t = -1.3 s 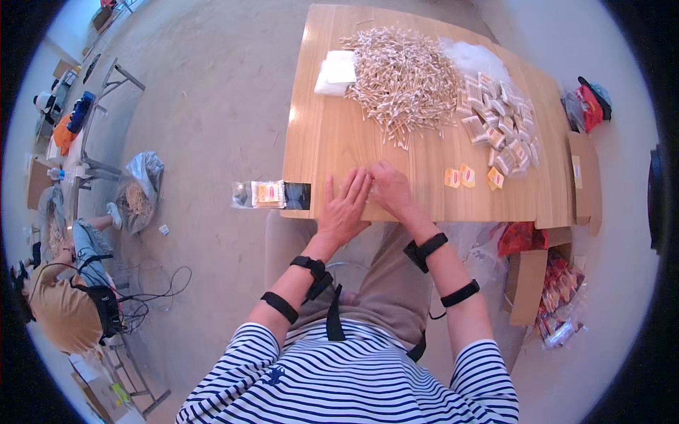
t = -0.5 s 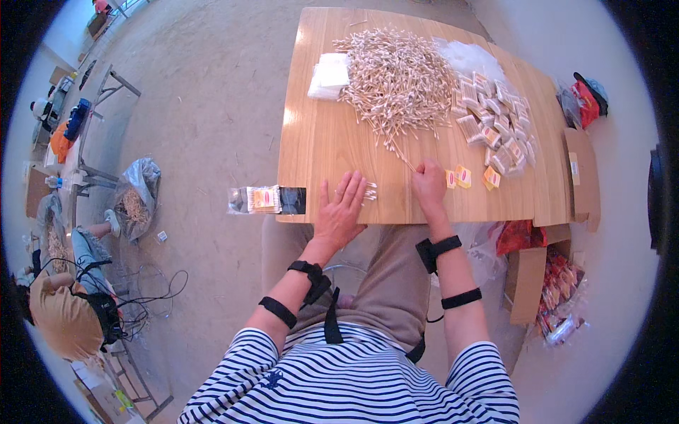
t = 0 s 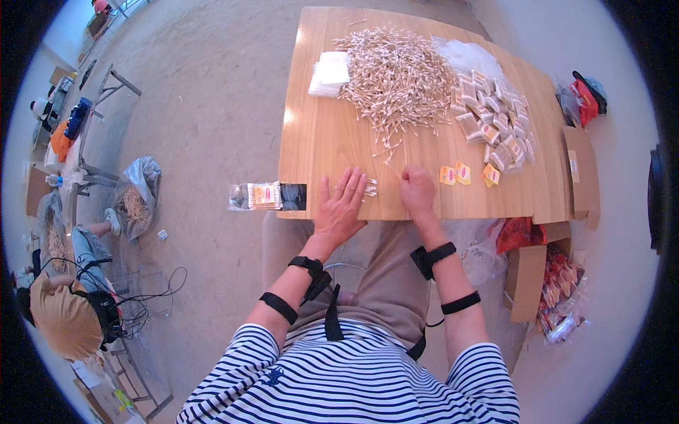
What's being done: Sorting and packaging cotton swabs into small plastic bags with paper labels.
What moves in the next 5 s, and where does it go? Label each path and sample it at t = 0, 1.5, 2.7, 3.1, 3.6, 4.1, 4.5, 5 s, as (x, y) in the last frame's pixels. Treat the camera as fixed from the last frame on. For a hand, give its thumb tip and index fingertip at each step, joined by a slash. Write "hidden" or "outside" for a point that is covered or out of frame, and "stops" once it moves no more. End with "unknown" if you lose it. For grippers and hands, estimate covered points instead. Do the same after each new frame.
right hand: (406, 180)/(404, 179) (393, 165)/(400, 165) (393, 158)/(391, 156) (394, 164)/(394, 162) (377, 167)/(377, 162) (376, 177)/(376, 172) (389, 150)/(397, 151) (389, 167)/(389, 166)

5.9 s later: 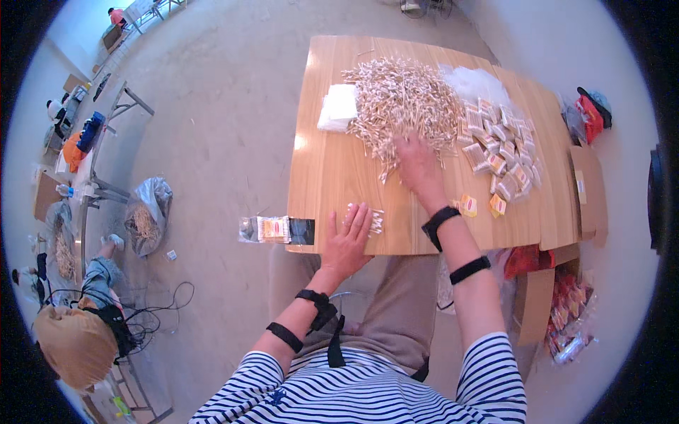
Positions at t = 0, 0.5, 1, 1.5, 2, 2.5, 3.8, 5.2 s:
row of wooden cotton swabs: (376, 222) (376, 222) (375, 224) (364, 224) (352, 225) (346, 223) (355, 226) (344, 224)
right hand: (408, 156)/(399, 139) (389, 171)/(393, 146) (376, 240)/(394, 201) (362, 245)/(371, 211) (359, 242)/(363, 207) (348, 248)/(355, 208) (370, 247)/(384, 207) (350, 242)/(353, 208)

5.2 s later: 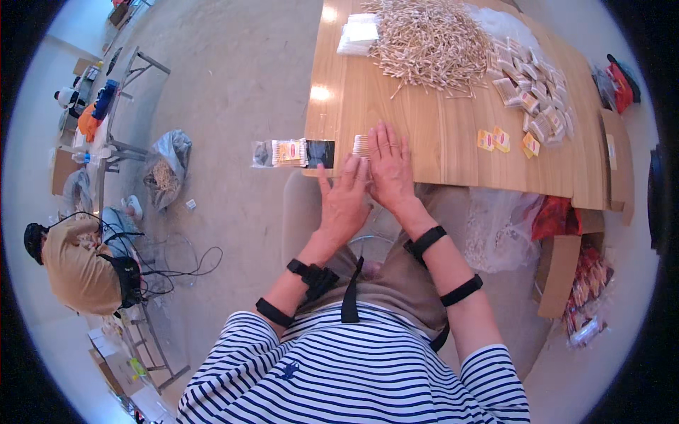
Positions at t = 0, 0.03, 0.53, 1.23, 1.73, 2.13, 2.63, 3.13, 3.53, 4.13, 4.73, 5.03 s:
small clear plastic bag with yellow label and swabs: (280, 154) (280, 154) (280, 154) (280, 154) (280, 154) (282, 160) (286, 158) (286, 158) (286, 158) (295, 157) (290, 154) (289, 152)
row of wooden cotton swabs: (365, 146) (365, 147) (363, 148) (356, 150) (354, 152) (356, 152) (358, 151) (365, 153) (363, 149) (325, 154) (316, 151) (329, 150)
left hand: (367, 207)/(363, 162) (365, 206)/(360, 161) (362, 205)/(350, 157) (358, 190)/(347, 142) (279, 141)/(269, 135) (278, 132)/(282, 150) (287, 131)/(280, 132) (353, 132)/(356, 117) (305, 184)/(312, 182) (290, 147)/(293, 148) stops

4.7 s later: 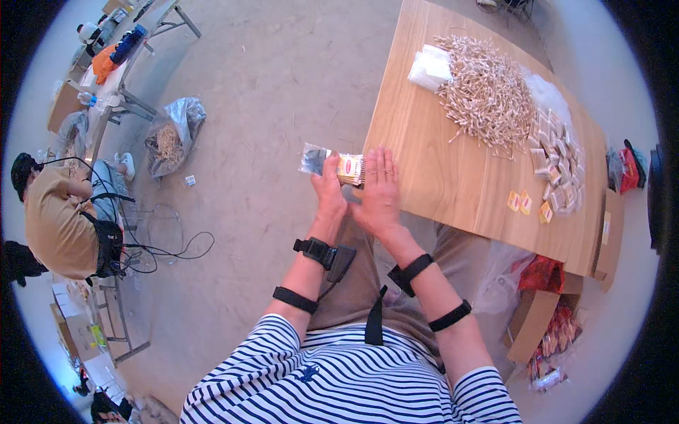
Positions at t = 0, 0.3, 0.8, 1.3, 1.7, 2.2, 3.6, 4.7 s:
right hand: (355, 194)/(376, 152) (368, 205)/(394, 158) (352, 200)/(378, 156) (365, 204)/(385, 155) (359, 201)/(372, 152) (361, 200)/(375, 159) (362, 184)/(362, 153) (358, 190)/(358, 158)

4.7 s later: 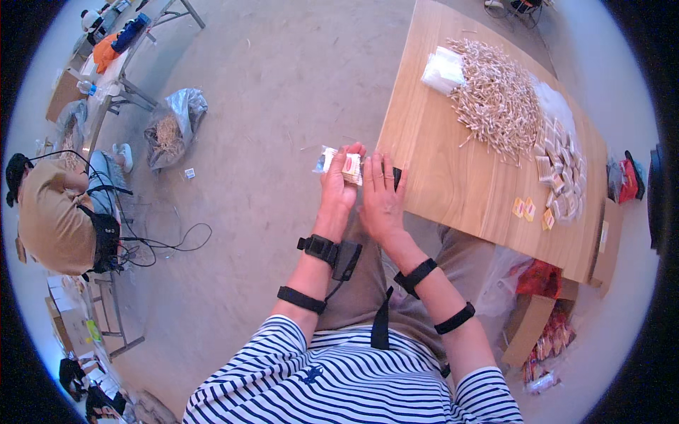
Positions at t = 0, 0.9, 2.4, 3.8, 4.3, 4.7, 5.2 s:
small clear plastic bag with yellow label and swabs: (341, 164) (342, 165) (325, 160) (420, 224) (433, 213) (436, 209) (451, 216)
left hand: (339, 148)/(350, 146) (343, 151)/(353, 148) (321, 146)/(332, 143) (412, 181)/(432, 179) (427, 172)/(448, 171) (425, 171)/(447, 164) (440, 188)/(464, 177)
right hand: (367, 191)/(368, 158) (362, 202)/(361, 172) (354, 193)/(343, 161) (465, 241)/(469, 244) (456, 241)/(455, 240) (469, 229)/(462, 230) (479, 221)/(471, 225)

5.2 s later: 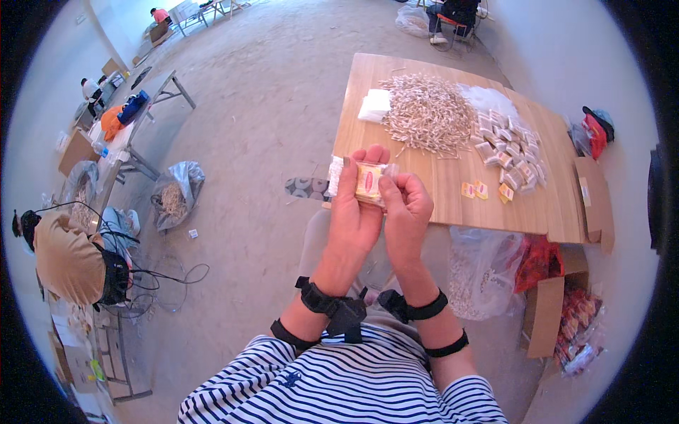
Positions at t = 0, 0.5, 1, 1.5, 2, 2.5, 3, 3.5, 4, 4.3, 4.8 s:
small clear plastic bag with yellow label and swabs: (362, 180) (387, 202) (382, 210) (391, 215) (399, 210) (409, 208) (409, 216) (444, 201) (453, 188) (447, 185) (452, 195)
left hand: (343, 160)/(363, 153) (365, 181)/(367, 163) (381, 191)/(379, 179) (391, 197)/(394, 184) (399, 204)/(404, 193) (407, 210)/(407, 195) (408, 219)/(409, 203) (388, 211)/(387, 195) (378, 158)/(354, 196) (367, 175)/(318, 246) (410, 208)/(406, 280)
right hand: (385, 178)/(384, 186) (409, 192)/(412, 195) (407, 206)/(413, 206) (412, 207)/(419, 207) (414, 208)/(419, 208) (424, 201)/(430, 203) (421, 201)/(428, 204) (447, 193)/(450, 198) (456, 179)/(457, 177) (452, 179)/(453, 177) (460, 191)/(463, 191)

